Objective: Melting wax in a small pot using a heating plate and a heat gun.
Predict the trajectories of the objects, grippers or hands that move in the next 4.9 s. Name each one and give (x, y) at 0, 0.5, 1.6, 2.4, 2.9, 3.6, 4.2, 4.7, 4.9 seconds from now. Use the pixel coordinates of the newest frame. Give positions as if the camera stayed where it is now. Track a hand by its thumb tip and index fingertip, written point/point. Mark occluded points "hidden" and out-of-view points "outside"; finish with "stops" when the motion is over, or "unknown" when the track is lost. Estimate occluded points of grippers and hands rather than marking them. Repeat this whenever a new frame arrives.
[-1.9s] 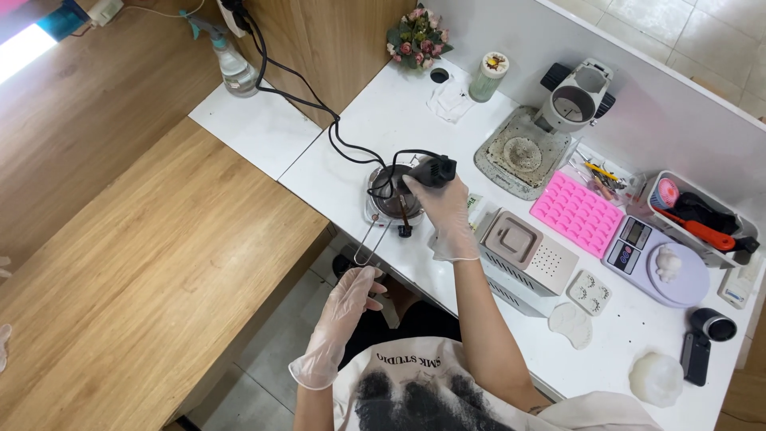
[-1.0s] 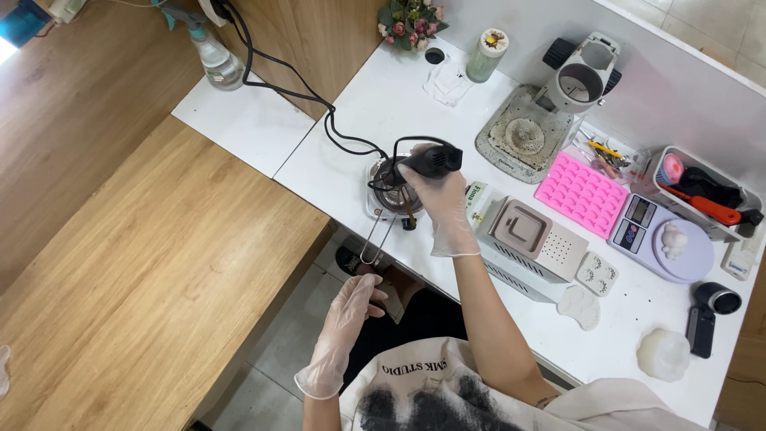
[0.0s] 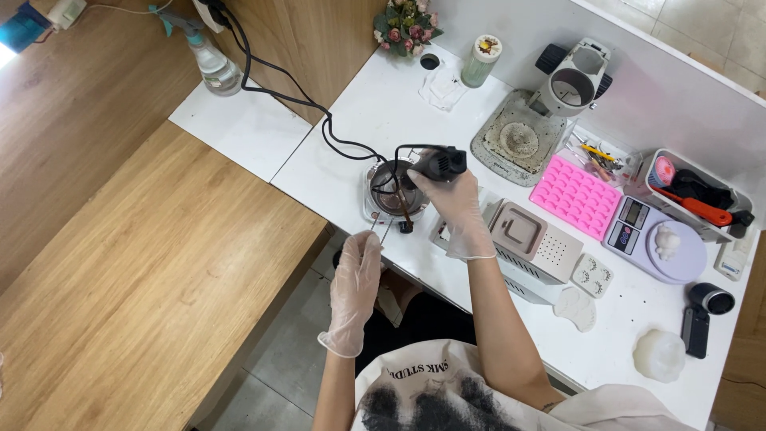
black heat gun with red nozzle: (436, 168) (416, 176) (430, 169) (437, 166) (434, 171) (427, 172) stops
left hand: (380, 240)/(388, 240) (385, 230)/(359, 219) (387, 234)/(372, 213) stops

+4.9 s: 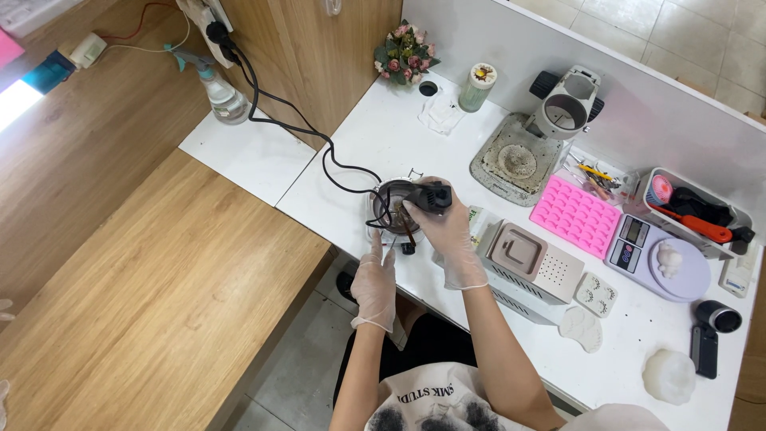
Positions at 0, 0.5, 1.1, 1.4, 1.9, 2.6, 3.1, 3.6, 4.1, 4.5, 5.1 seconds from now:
black heat gun with red nozzle: (427, 196) (427, 201) (422, 201) (426, 201) (446, 191) (440, 185) (447, 182) (505, 188) (500, 206) (494, 207) (493, 208)
right hand: (407, 207)/(422, 183) (407, 208)/(421, 185) (403, 212)/(416, 187) (406, 209)/(420, 187) (419, 199)/(436, 175) (414, 195)/(426, 173) (424, 188)/(437, 170) (497, 168)/(515, 168) (516, 184)/(513, 195) (509, 185)/(505, 196) (509, 187)/(504, 198)

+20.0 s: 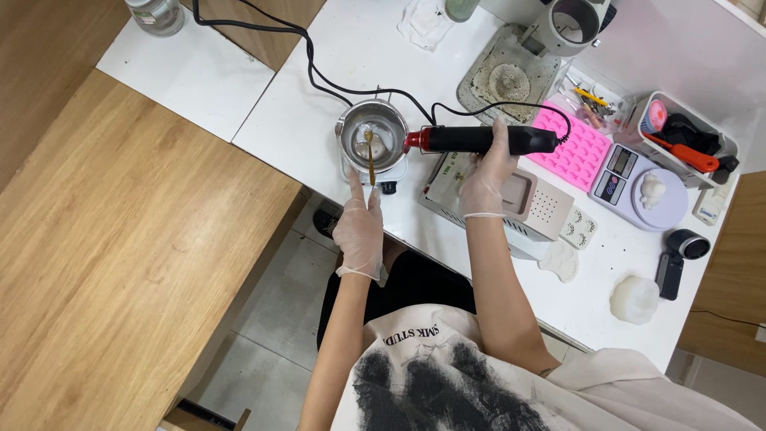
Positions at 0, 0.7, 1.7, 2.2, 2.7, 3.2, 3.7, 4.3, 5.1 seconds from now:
black heat gun with red nozzle: (482, 140) (485, 132) (484, 130) (483, 128) (488, 125) (480, 124) (479, 123) (474, 126) (485, 122)
small steel melting pot: (372, 135) (374, 143) (380, 145) (381, 146) (385, 145) stops
left hand: (378, 193)/(347, 167) (378, 200)/(347, 174) (382, 202)/(352, 177) (385, 202)/(355, 176) (386, 202)/(360, 177) (388, 202)/(360, 176) stops
right hand: (499, 119)/(501, 126) (491, 109)/(497, 119) (483, 106)/(494, 111) (481, 106)/(493, 111) (484, 102)/(497, 105) (467, 107)/(490, 100) (466, 108)/(484, 99) (460, 113)/(479, 103) (474, 106)/(493, 100)

